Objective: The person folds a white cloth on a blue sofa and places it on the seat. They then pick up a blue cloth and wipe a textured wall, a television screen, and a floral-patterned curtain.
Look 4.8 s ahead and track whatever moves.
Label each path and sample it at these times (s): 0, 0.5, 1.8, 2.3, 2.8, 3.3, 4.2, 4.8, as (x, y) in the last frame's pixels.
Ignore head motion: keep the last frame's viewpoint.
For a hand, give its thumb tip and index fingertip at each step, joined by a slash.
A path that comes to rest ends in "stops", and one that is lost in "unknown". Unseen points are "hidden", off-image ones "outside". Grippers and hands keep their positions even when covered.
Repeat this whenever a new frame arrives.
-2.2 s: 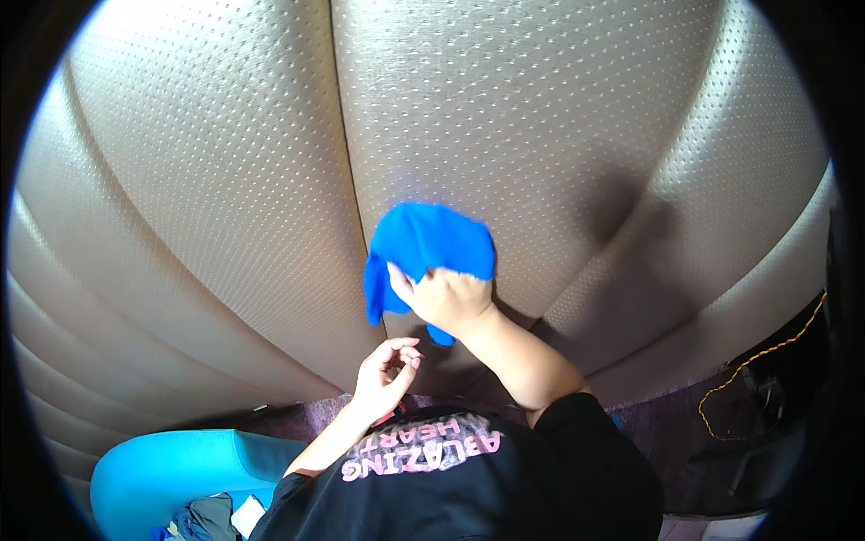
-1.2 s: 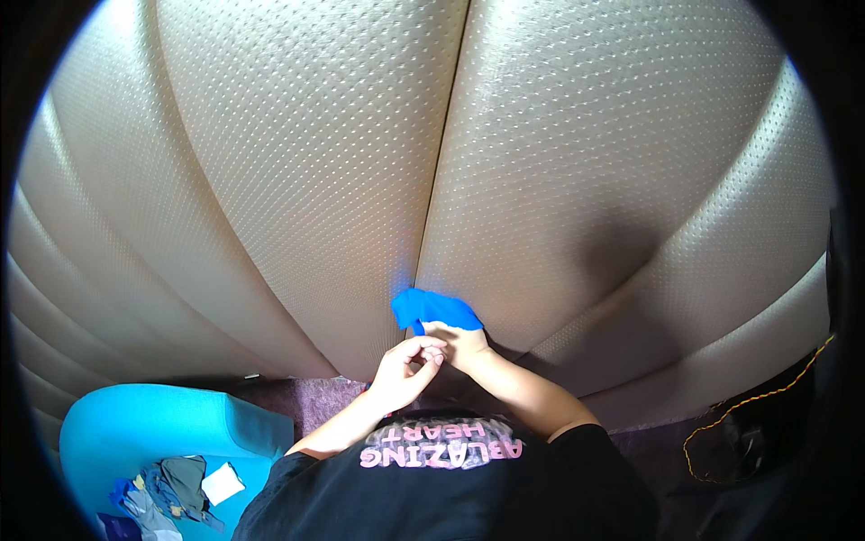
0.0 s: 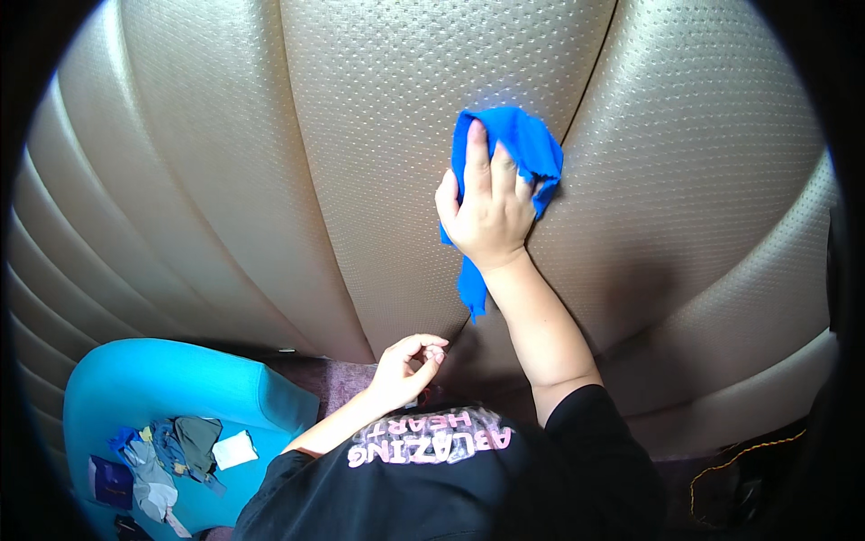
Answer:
blue cloth: (507, 169) (449, 279) (420, 169) (414, 171) (398, 272) (431, 192) (398, 239) (328, 226)
left hand: (440, 357)/(443, 346) (396, 364)/(402, 352) (389, 299)/(394, 284) (375, 302)/(379, 296) (375, 304)/(378, 300) (376, 306)/(380, 302) (405, 270)/(397, 230) (370, 247)/(374, 214)
right hand: (453, 185)/(481, 150) (433, 292)/(441, 292) (367, 186)/(390, 196) (372, 206)/(380, 205) (373, 294)/(375, 286) (408, 218)/(401, 212) (394, 266)/(388, 242) (334, 298)/(311, 278)

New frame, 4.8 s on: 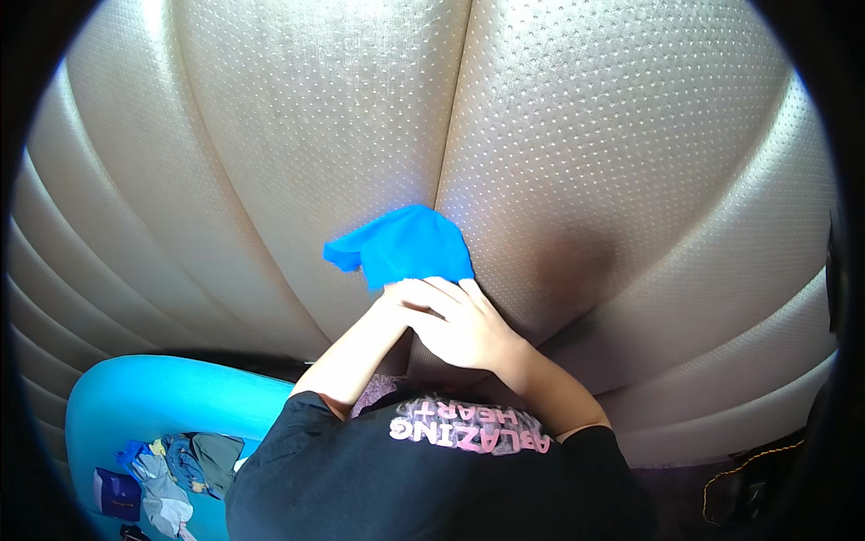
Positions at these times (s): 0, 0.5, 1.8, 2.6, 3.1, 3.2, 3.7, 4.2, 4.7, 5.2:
blue cloth: (409, 248) (411, 134) (282, 140) (406, 244) (315, 285) (312, 284) (256, 171) (218, 216) (187, 164) (185, 207)
left hand: (455, 273)/(464, 238) (455, 176)/(459, 134) (325, 169)/(316, 153) (425, 248)/(418, 238) (353, 282)/(346, 277) (343, 281)/(335, 269) (280, 188)/(261, 159) (247, 218)/(221, 202) (216, 167)/(196, 153) (215, 205)/(187, 187)
right hand: (423, 329)/(396, 307) (422, 334)/(395, 317) (347, 321)/(316, 313) (312, 327)/(283, 316) (346, 341)/(314, 338) (337, 341)/(305, 337) (274, 321)/(243, 314) (264, 320)/(235, 309) (258, 282)/(230, 263) (253, 291)/(237, 248)

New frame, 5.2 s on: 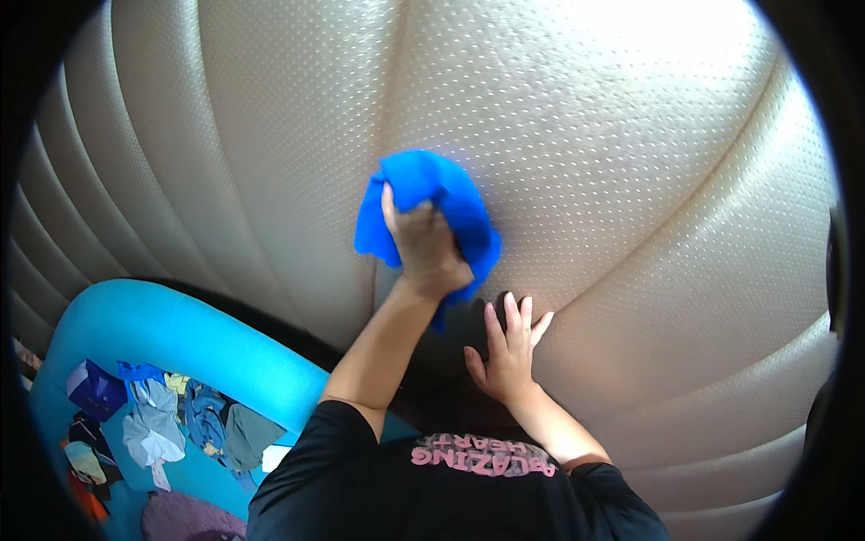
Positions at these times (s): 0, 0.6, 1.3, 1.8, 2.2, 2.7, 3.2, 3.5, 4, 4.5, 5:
blue cloth: (430, 216) (410, 314) (430, 269) (576, 316) (662, 374) (691, 373) (665, 496) outside outside outside outside
left hand: (474, 240)/(452, 199) (433, 304)/(399, 286) (474, 288)/(446, 248) (597, 349)/(586, 332) (676, 401)/(680, 388) (689, 403)/(706, 361) (655, 520)/(680, 495) outside outside unknown
right hand: (468, 351)/(486, 308) (466, 369)/(468, 328) (512, 391)/(527, 363) (557, 410)/(582, 389) (641, 440)/(665, 426) (660, 454)/(681, 443) (655, 532)/(677, 527) outside outside unknown

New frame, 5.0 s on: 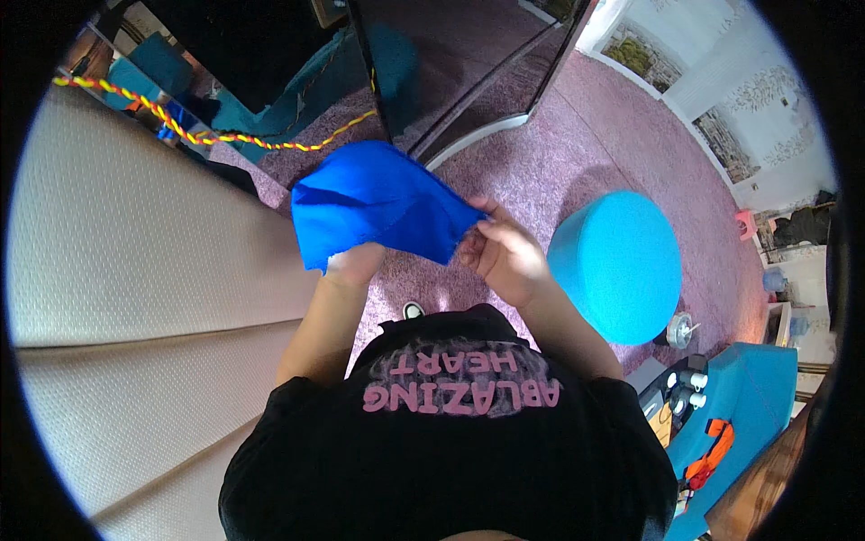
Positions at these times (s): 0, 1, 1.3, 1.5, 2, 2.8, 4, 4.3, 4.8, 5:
blue cloth: (378, 206) (358, 129) (395, 154) (376, 121) (386, 181) (376, 85) (423, 75) (426, 68) (416, 129) (450, 104)
left hand: (334, 196)/(359, 167) (349, 103)/(341, 107) (389, 135)/(382, 131) (388, 108)/(372, 100) (396, 165)/(391, 159) (384, 68)/(386, 73) (437, 130)/(408, 86) (394, 168)/(408, 164) (400, 164)/(411, 164) (421, 166)/(432, 167)
right hand: (487, 225)/(475, 205) (497, 127)/(488, 126) (468, 118)/(452, 118) (459, 100)/(435, 96) (471, 100)/(440, 90) (478, 97)/(452, 81) (443, 111)/(409, 66) (394, 103)/(401, 62) (393, 149)/(415, 120) (442, 92)/(464, 86)

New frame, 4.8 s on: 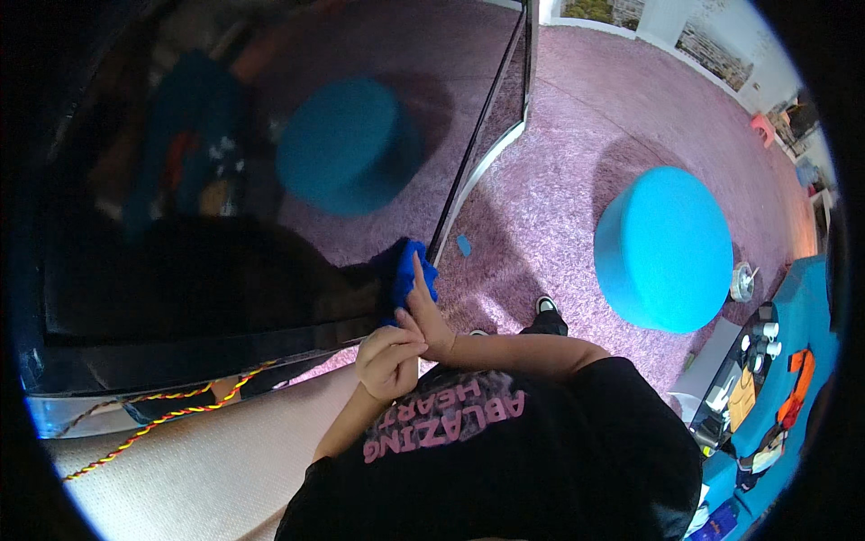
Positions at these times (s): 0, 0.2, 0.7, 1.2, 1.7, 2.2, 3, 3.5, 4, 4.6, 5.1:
blue cloth: (414, 272) (437, 221) (445, 220) (456, 187) (469, 160) (481, 133) (415, 149) (412, 134) (436, 141) (399, 147) (412, 175)
left hand: (409, 344)/(419, 347) (430, 338)/(440, 340) (482, 307)/(494, 307) (475, 248)/(478, 240) (509, 232)/(493, 191) (510, 227)/(493, 184) (480, 238)/(478, 228) (499, 258)/(505, 253) (486, 255)/(485, 245) (495, 278)/(497, 279) (478, 267)/(473, 253)
right hand: (400, 306)/(408, 261) (422, 217)/(443, 186) (423, 241)/(442, 208) (441, 199)/(457, 174) (454, 166)/(464, 148) (463, 143)/(475, 123) (420, 218)/(381, 172) (413, 189)/(395, 121) (425, 165)/(436, 111) (381, 212)/(363, 161) (397, 228)/(390, 182)

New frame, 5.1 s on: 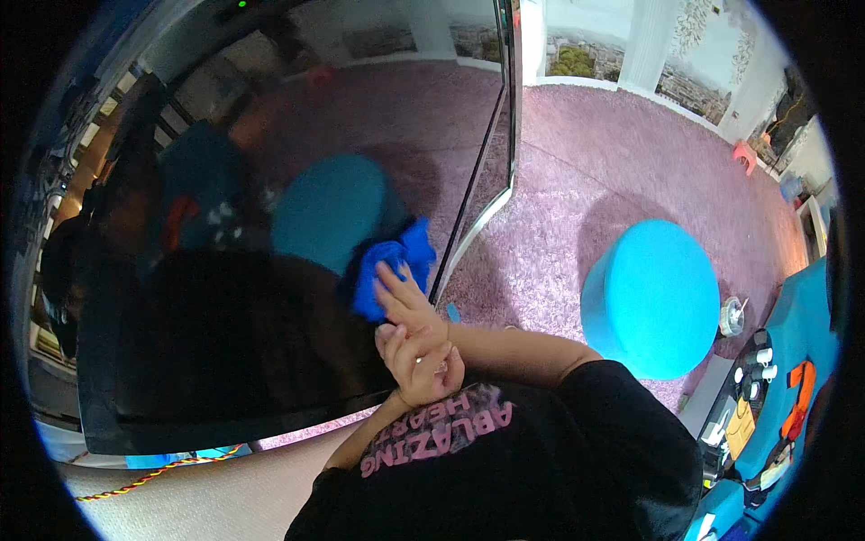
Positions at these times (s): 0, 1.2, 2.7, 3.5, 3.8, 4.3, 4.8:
blue cloth: (393, 270) (573, 302) (623, 85) (625, 57) (631, 28) (606, 16) outside
left hand: (451, 349)/(444, 340) (562, 283)/(559, 261) (611, 66)/(614, 69) (617, 38)/(622, 49) (611, 18)/(616, 27) (585, 6)/(588, 10) outside
right hand: (381, 315)/(374, 278) (581, 270)/(567, 265) (637, 97)/(633, 97) (637, 56)/(624, 64) (637, 21)/(625, 21) (613, 12)/(607, 15) outside

